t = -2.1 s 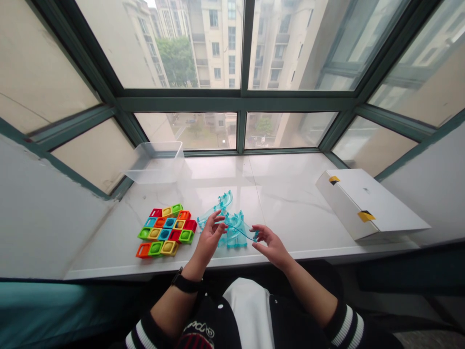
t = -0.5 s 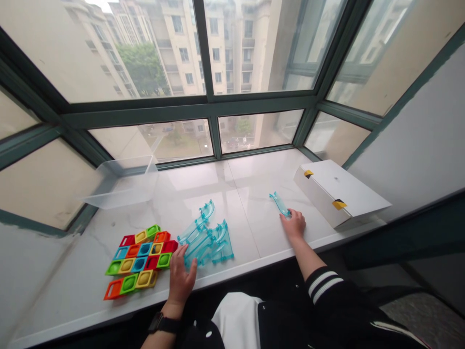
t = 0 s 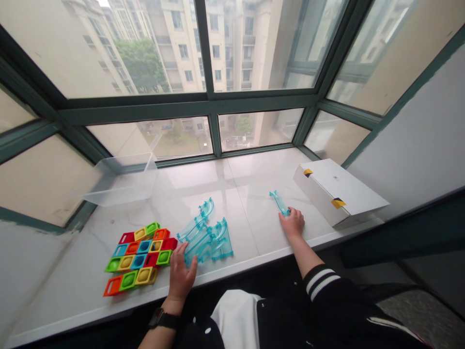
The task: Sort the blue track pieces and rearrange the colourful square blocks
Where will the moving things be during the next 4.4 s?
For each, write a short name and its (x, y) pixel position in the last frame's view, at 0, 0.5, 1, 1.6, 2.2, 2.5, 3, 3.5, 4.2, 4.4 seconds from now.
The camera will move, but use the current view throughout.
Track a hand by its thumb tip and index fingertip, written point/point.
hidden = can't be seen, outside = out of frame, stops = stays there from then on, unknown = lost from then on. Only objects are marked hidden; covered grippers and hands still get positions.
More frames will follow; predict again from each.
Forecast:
right hand: (282, 214)/(288, 209) (282, 214)/(288, 209) (282, 214)/(287, 209) (279, 212)/(285, 207) (280, 212)/(284, 207) (279, 212)/(284, 207) (282, 211)/(288, 206) (259, 228)/(257, 225) (225, 242)/(223, 242) (228, 235)/(228, 237)

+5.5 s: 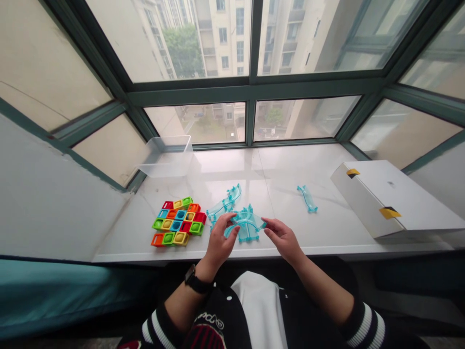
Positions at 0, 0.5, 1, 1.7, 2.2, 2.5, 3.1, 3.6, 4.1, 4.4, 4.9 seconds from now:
translucent blue curved track piece: (248, 223) (254, 222) (270, 210) (291, 201) stops
left hand: (237, 227)/(236, 216) (241, 224)/(243, 214) (254, 223)/(255, 213) (289, 218)/(286, 206) stops
right hand: (265, 229)/(261, 221) (272, 236)/(265, 230) (280, 228)/(276, 227) (296, 213)/(292, 211) (295, 211)/(291, 208) stops

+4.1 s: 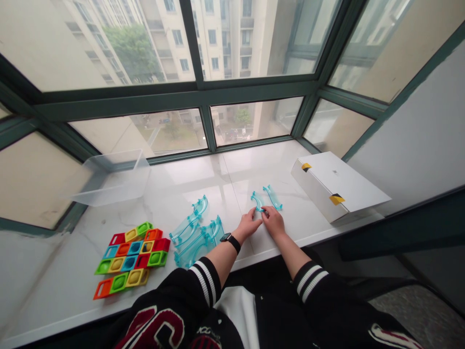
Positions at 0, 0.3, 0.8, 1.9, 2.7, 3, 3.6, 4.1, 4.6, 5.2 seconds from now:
translucent blue straight track piece: (219, 231) (219, 231) (219, 231) (219, 231) (219, 231) (219, 231) (221, 241) (233, 232) (239, 227) (224, 235)
left hand: (261, 221)/(254, 208) (261, 220)/(255, 208) (261, 220)/(255, 208) (257, 219)/(252, 208) (174, 265)/(174, 255) (206, 259)/(211, 243) (216, 257)/(219, 245) (212, 254)/(217, 244) (211, 254)/(216, 244) (227, 253)/(226, 248)
right hand: (264, 213)/(261, 208) (264, 213)/(261, 208) (264, 213)/(261, 208) (263, 213)/(261, 209) (259, 222)/(257, 218) (230, 255)/(223, 248) (235, 255)/(229, 256) (246, 243)/(245, 242) (248, 240)/(250, 239) (235, 250)/(237, 246)

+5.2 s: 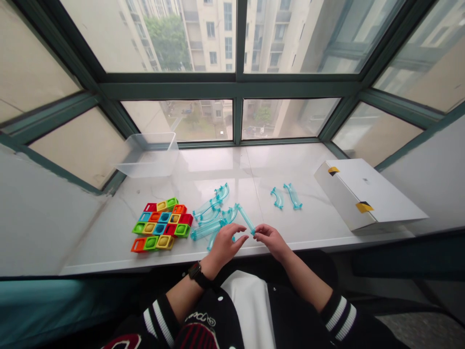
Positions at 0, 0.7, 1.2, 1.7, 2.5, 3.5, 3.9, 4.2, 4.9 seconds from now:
translucent blue straight track piece: (246, 219) (247, 219) (263, 205) (260, 199) stops
left hand: (247, 236)/(246, 231) (245, 236)/(247, 235) (258, 235)/(258, 222) (265, 224)/(261, 211) (265, 222)/(263, 213) (262, 224)/(262, 219) (262, 225)/(262, 219) (262, 224)/(262, 219) (263, 224)/(262, 214)
right hand: (254, 235)/(255, 233) (255, 235)/(254, 234) (269, 219)/(265, 218) (269, 216)/(263, 206) (265, 217)/(261, 211) stops

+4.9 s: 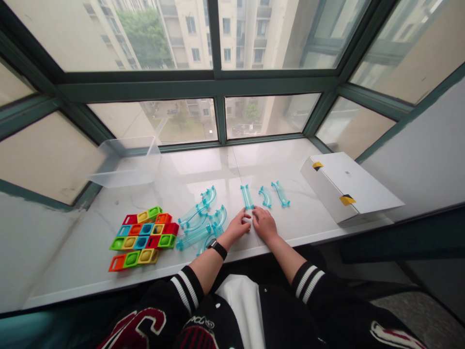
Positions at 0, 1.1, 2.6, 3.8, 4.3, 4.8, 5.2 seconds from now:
left hand: (252, 226)/(251, 215) (253, 225)/(249, 210) (252, 225)/(250, 211) (210, 217)/(210, 207) (177, 245)/(174, 233) (182, 248)/(185, 244) (183, 248)/(184, 246)
right hand: (255, 217)/(251, 213) (256, 217)/(251, 213) (256, 217)/(251, 212) (258, 217)/(253, 214) (258, 217)/(253, 216) (255, 222)/(252, 222) (252, 224)/(250, 225)

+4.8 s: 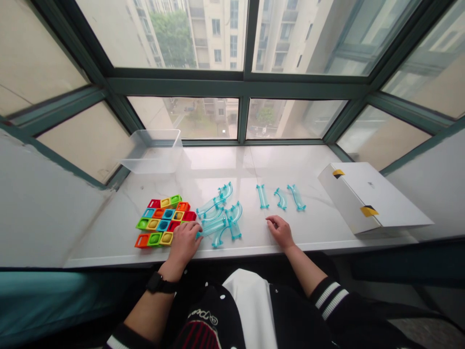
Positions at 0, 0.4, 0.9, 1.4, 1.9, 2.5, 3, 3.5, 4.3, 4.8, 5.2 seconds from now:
translucent blue curved track piece: (237, 214) (237, 214) (237, 213) (242, 213) (249, 210) (247, 212) (251, 215) (272, 207) (284, 194) stops
left hand: (199, 235)/(201, 232) (200, 235)/(201, 234) (223, 238)/(225, 230) (230, 241)/(234, 238) (235, 236)/(239, 228) (243, 238)/(247, 230) (247, 242)/(253, 234) (266, 235)/(271, 225) (284, 219)/(285, 209) (281, 221)/(282, 210) (281, 221)/(283, 210)
right hand: (269, 221)/(266, 220) (266, 223)/(263, 223) (244, 227)/(238, 216) (244, 223)/(242, 220) (252, 226)/(251, 221) (251, 230)/(249, 225) (255, 232)/(254, 230) (274, 224)/(271, 221) (287, 208)/(283, 204) stops

